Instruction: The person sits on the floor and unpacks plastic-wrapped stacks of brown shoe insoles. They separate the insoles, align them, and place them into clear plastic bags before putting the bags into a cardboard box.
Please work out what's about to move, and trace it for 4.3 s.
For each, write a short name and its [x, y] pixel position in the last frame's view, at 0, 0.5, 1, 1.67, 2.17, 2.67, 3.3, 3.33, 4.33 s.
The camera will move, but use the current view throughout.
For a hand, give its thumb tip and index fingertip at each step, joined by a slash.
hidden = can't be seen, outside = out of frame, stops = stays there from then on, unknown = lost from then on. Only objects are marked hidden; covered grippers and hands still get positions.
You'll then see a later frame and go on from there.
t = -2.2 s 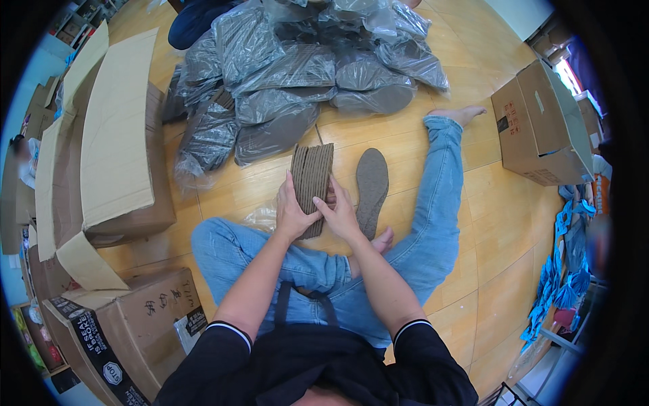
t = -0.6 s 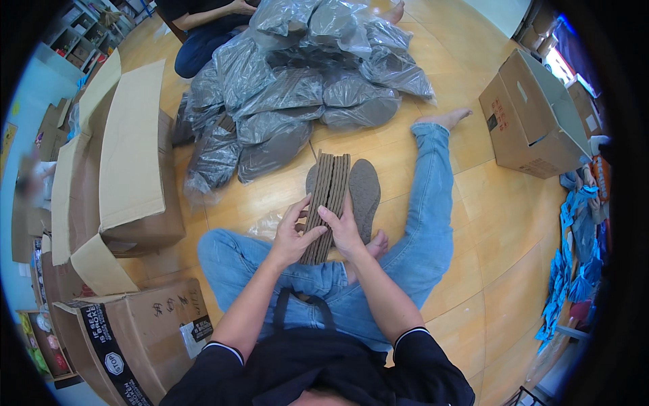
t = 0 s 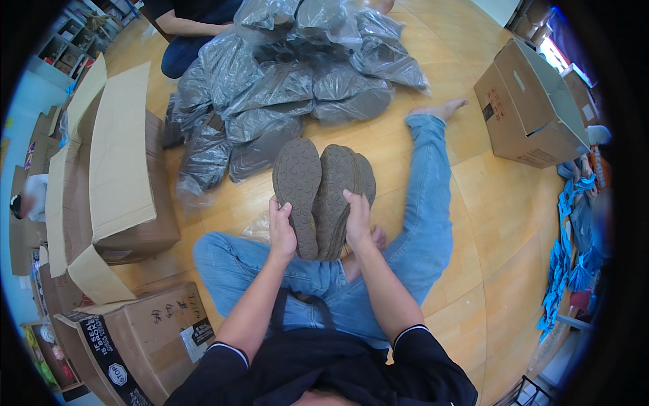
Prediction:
stack of brown insoles: [316, 198] [316, 196] [317, 194] [282, 228] [267, 233] [264, 216] [286, 231] [290, 231] [249, 239]
single brown insole: hidden hidden [353, 184] [338, 211] [308, 229] [92, 239] hidden hidden hidden
left hand: [288, 206]/[287, 189] [310, 203]/[303, 196] [318, 204]/[302, 191] [270, 233]/[278, 209] [254, 236]/[268, 212] [248, 210]/[261, 200] [268, 229]/[276, 209] [277, 232]/[282, 210] [237, 250]/[248, 229]
right hand: [348, 192]/[345, 181] [358, 187]/[384, 182] [348, 183]/[373, 175] [327, 222]/[338, 202] [315, 237]/[316, 213] [112, 273]/[105, 231] [322, 238]/[331, 217] [322, 243]/[334, 219] [320, 218]/[299, 207]

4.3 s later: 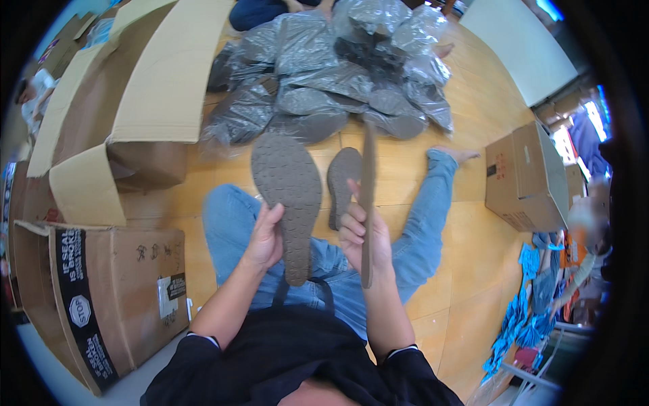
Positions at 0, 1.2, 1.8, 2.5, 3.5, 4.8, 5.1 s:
stack of brown insoles: [289, 198] [303, 274] [298, 197] [352, 199] [347, 213] [312, 193] [309, 195]
single brown insole: [367, 203] [102, 146] hidden hidden hidden hidden hidden
left hand: [277, 203]/[287, 189] [281, 207]/[291, 190] [298, 211]/[295, 184] [324, 188]/[343, 179] [361, 235]/[337, 178] [316, 200]/[320, 197] [306, 194]/[321, 194]
right hand: [372, 197]/[351, 183] [124, 189]/[126, 138] [344, 186]/[356, 160] [370, 214]/[377, 202] [364, 227]/[381, 207] [356, 204]/[358, 193] [370, 196]/[364, 198]

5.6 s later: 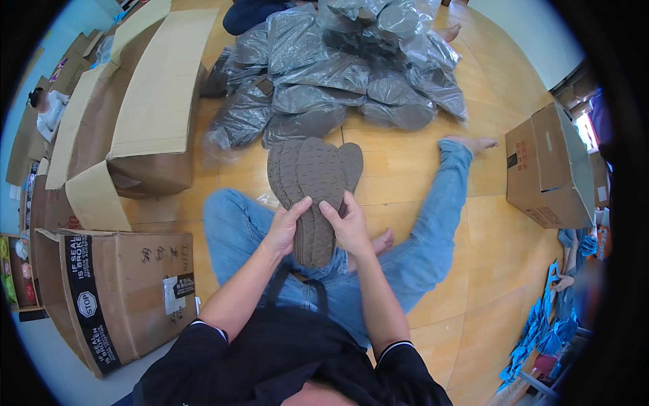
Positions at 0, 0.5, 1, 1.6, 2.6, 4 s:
stack of brown insoles: [311, 198] [328, 195] [338, 198] [356, 195] [385, 189] [349, 184]
single brown insole: hidden hidden hidden [314, 199] [306, 183] [46, 286]
left hand: [305, 199]/[313, 188] [312, 193]/[329, 188] [317, 185]/[331, 182] [301, 183]/[318, 181] [319, 207]/[298, 194] [36, 267]/[28, 236]
right hand: [334, 199]/[334, 186] [364, 195]/[385, 179] [355, 197]/[381, 173] [363, 195]/[375, 180] [381, 186]/[411, 185] [343, 201]/[362, 186]

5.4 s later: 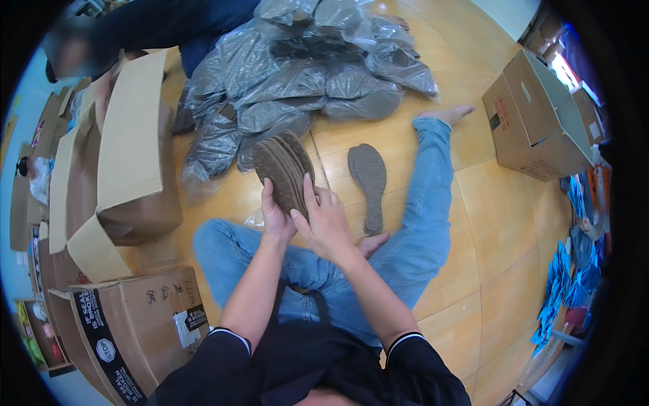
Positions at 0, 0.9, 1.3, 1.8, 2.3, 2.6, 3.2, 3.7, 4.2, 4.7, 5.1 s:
stack of brown insoles: [286, 178] [230, 219] [299, 243] [262, 224] [279, 215] [311, 239] [277, 210] [302, 216] [322, 211] [289, 212] [295, 214]
left hand: [261, 180]/[292, 168] [191, 236]/[239, 183] [282, 257]/[278, 202] [234, 213]/[268, 181] [298, 253]/[288, 201] [317, 257]/[311, 219] [244, 213]/[281, 190] [293, 215]/[299, 206] [297, 216]/[317, 203] [277, 217]/[297, 200] [288, 215]/[295, 204]
right hand: [293, 219]/[311, 178] [312, 240]/[324, 205] [288, 263]/[325, 218] [314, 291]/[346, 223] [350, 226]/[344, 207] [296, 263]/[316, 206] [298, 228]/[322, 200] [297, 234]/[322, 182] [322, 214]/[328, 184] [349, 191]/[357, 173] [341, 195]/[339, 187]

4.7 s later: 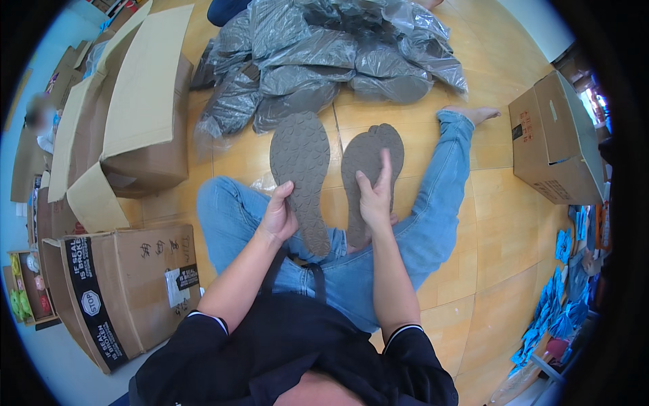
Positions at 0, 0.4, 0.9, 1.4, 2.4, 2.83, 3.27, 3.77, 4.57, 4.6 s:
stack of brown insoles: [302, 178] [307, 182] [304, 182] [317, 176] [313, 171] [327, 182] [330, 182] [366, 191] [350, 198] [351, 198]
single brown insole: hidden hidden hidden hidden hidden hidden hidden [305, 165] [310, 182] [308, 182]
left hand: [289, 180]/[312, 168] [300, 181]/[308, 171] [296, 178]/[303, 173] [309, 184]/[311, 164] [289, 169]/[312, 167] [313, 179]/[313, 165] [300, 170]/[314, 165] [281, 165]/[313, 163] [290, 171]/[310, 167] [287, 171]/[307, 167]
right hand: [366, 167]/[376, 151] [357, 170]/[356, 161] [355, 171]/[382, 149] [350, 174]/[368, 153] [370, 168]/[381, 156] [359, 171]/[373, 157] [363, 171]/[373, 157] [386, 170]/[367, 161] [372, 176]/[347, 172] [373, 176]/[347, 171]

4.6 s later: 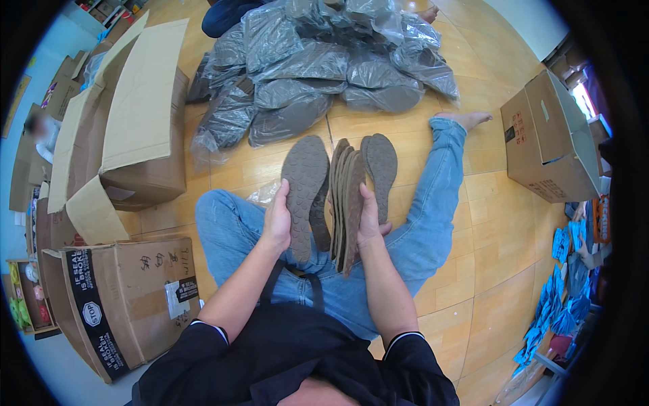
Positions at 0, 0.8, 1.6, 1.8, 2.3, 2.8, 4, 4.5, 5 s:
stack of brown insoles: [346, 205] [350, 199] [345, 210] [345, 210] [345, 210] [349, 208] [312, 153] [315, 151] [323, 157]
small pile of brown insoles: [379, 173] [379, 173] [379, 173] [379, 173] [379, 173] [379, 173] [372, 169] [343, 164] [337, 171]
single brown insole: [303, 191] [263, 152] [261, 147] [261, 149] [235, 147] [43, 298] hidden hidden hidden
left hand: [283, 180]/[302, 176] [253, 171]/[248, 142] [260, 180]/[237, 136] [257, 180]/[237, 137] [234, 180]/[212, 139] [46, 278]/[34, 254] [308, 173]/[293, 147] [313, 172]/[298, 146] [336, 184]/[309, 144]
right hand: [367, 183]/[341, 179] [371, 175]/[355, 169] [349, 185]/[343, 185] [349, 185]/[344, 185] [350, 185]/[345, 185] [354, 182]/[345, 184] [369, 176]/[391, 177] [330, 175]/[354, 169] [328, 201]/[335, 188]

